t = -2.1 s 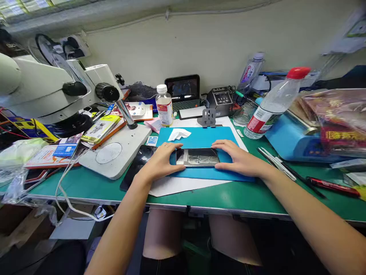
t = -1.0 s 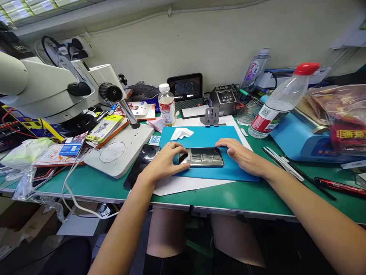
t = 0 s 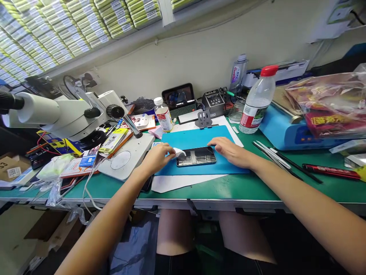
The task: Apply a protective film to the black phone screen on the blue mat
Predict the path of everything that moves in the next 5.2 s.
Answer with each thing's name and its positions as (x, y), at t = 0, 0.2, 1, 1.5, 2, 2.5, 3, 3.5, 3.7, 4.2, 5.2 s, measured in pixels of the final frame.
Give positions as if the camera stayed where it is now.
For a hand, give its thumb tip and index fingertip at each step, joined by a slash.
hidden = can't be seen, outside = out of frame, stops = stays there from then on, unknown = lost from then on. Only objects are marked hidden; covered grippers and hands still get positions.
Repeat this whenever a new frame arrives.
white wiping cloth: (179, 152) (181, 152) (189, 149) (210, 150) (198, 152) (195, 153) (190, 147) (188, 146) (189, 151) (192, 154) (180, 156)
left hand: (174, 153)/(175, 156) (179, 156)/(181, 159) (186, 151)/(187, 155) (203, 151)/(204, 155) (191, 154)/(192, 157) (187, 154)/(188, 156) (186, 151)/(187, 154) (184, 149)/(184, 151) (184, 155)/(184, 157) (186, 154)/(186, 156) (198, 177)/(192, 159)
right hand: (215, 147)/(206, 148) (216, 145)/(206, 147) (220, 142)/(207, 143) stops

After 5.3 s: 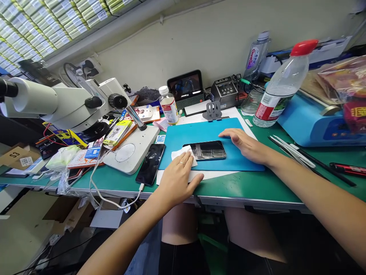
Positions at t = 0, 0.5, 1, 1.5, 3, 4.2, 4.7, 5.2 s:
white wiping cloth: (184, 154) (182, 145) (183, 146) (183, 146) (187, 159) (193, 156) (197, 150) (199, 147)
left hand: (203, 174)/(196, 156) (192, 153)/(193, 147) (191, 158)/(194, 145) (196, 159)/(194, 148) (197, 177)/(196, 158) (194, 164)/(195, 151) (196, 161)/(196, 149) (198, 156)/(196, 147)
right hand: (234, 134)/(218, 137) (232, 134)/(217, 137) (235, 133)/(219, 135) (233, 132)/(218, 136) (219, 162)/(212, 137) stops

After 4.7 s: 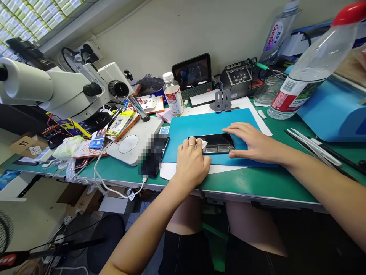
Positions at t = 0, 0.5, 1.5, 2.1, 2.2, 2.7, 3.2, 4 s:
white wiping cloth: (202, 144) (205, 141) (200, 149) (188, 149) (194, 147) (226, 142) (189, 148) (217, 146)
left hand: (201, 156)/(201, 143) (203, 150)/(202, 140) (201, 155)/(198, 146) (193, 157)/(187, 147) (198, 154)/(192, 146) (228, 148)/(221, 146) (194, 155)/(186, 144) (236, 155)/(221, 150)
right hand: (226, 156)/(218, 130) (226, 157)/(218, 132) (228, 153)/(219, 132) (225, 155)/(219, 133) (225, 155)/(218, 134) (227, 155)/(220, 134) (226, 155)/(220, 134) (244, 130)/(221, 133)

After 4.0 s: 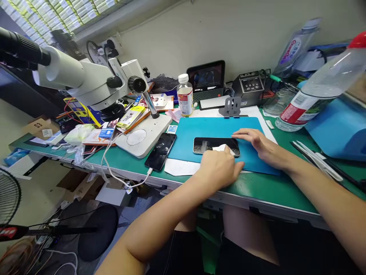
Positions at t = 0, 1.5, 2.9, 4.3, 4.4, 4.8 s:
white wiping cloth: (224, 149) (194, 146) hidden (199, 128) stops
left hand: (241, 160)/(227, 153) (201, 150)/(197, 149) (205, 147)/(204, 151) (212, 156)/(198, 137) (209, 155)/(197, 135) (205, 155)/(197, 138)
right hand: (253, 136)/(228, 137) (249, 137)/(228, 138) (232, 159)/(229, 138) (234, 154)/(229, 138) (224, 150)/(220, 138) (204, 137)/(198, 139)

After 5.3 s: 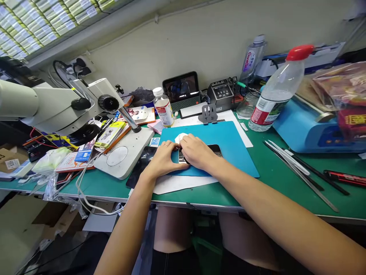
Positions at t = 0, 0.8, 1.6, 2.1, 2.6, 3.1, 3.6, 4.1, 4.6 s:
left hand: (189, 164)/(181, 150) (187, 166)/(180, 148) (187, 165)/(181, 149) (188, 166)/(181, 149) (187, 167)/(179, 137) stops

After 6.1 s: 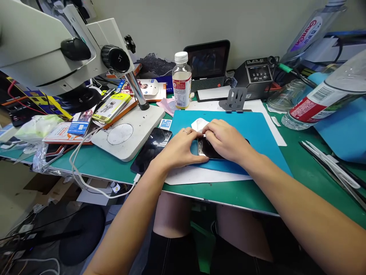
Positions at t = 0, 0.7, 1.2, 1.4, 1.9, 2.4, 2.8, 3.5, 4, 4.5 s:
white wiping cloth: (199, 125) (199, 125) (199, 125) (199, 125) (199, 125) (206, 124) (203, 117) (207, 142) (208, 145) (207, 148)
clear black-edged screen protector: (210, 149) (210, 149) (216, 147) (225, 146) (261, 118) (242, 121) (250, 123) stops
left hand: (207, 157)/(207, 137) (206, 157)/(204, 135) (209, 155)/(207, 134) (211, 153)/(206, 134) (208, 139)/(205, 119) (206, 126)/(203, 121) (202, 123)/(200, 124) (226, 173)/(213, 146) (228, 172)/(217, 149) (229, 178)/(216, 152)
right hand: (208, 130)/(204, 135) (208, 130)/(204, 137) (207, 128)/(205, 137) (211, 131)/(202, 130) (257, 120)/(266, 76) (243, 128)/(254, 104) (245, 130)/(235, 122) (246, 127)/(231, 127) (240, 130)/(227, 127) (241, 131)/(228, 131)

